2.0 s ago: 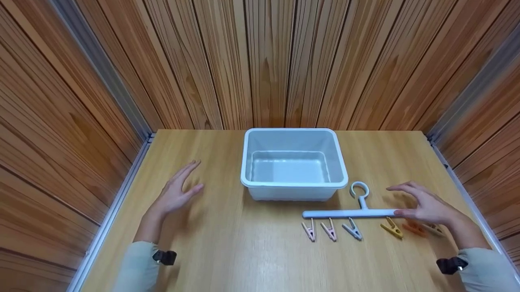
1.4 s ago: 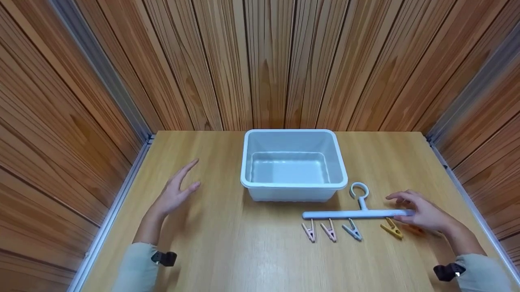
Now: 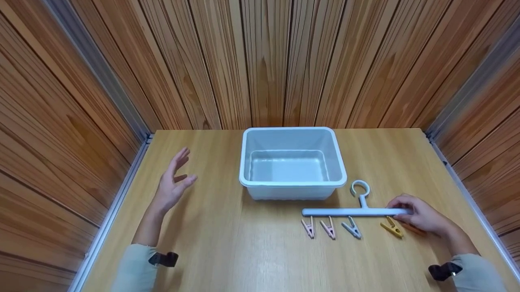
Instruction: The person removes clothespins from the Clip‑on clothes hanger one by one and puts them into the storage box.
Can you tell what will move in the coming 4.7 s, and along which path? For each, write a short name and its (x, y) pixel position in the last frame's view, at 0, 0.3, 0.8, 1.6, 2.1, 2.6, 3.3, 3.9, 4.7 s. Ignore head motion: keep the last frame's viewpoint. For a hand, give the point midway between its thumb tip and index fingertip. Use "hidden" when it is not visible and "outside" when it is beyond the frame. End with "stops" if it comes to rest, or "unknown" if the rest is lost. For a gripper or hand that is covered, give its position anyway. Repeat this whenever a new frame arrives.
light blue clip hanger: (365, 212) (366, 211) (368, 209) (371, 201) (371, 194) (368, 185) (361, 175) (349, 172) (332, 172)
pink clothespin: (309, 230) (311, 229) (313, 225) (314, 221) (313, 210) (308, 194) (299, 175) (283, 173) (263, 175)
pink clothespin: (329, 230) (330, 230) (332, 226) (334, 221) (333, 213) (327, 198) (316, 180) (300, 178) (282, 181)
left hand: (194, 162) (195, 161) (199, 164) (196, 163) (193, 157) (203, 155) (215, 156) (234, 154) (259, 162)
right hand: (393, 212) (395, 213) (397, 211) (401, 203) (401, 200) (396, 193) (389, 188) (379, 186) (364, 185)

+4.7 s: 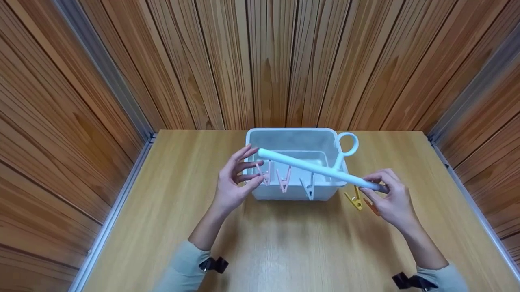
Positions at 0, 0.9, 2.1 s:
light blue clip hanger: (334, 173) (325, 175) (320, 173)
pink clothespin: (265, 175) (254, 170) (245, 165)
pink clothespin: (284, 181) (274, 180) (269, 174)
left hand: (262, 161) (259, 161) (248, 156)
right hand: (365, 186) (357, 186) (352, 189)

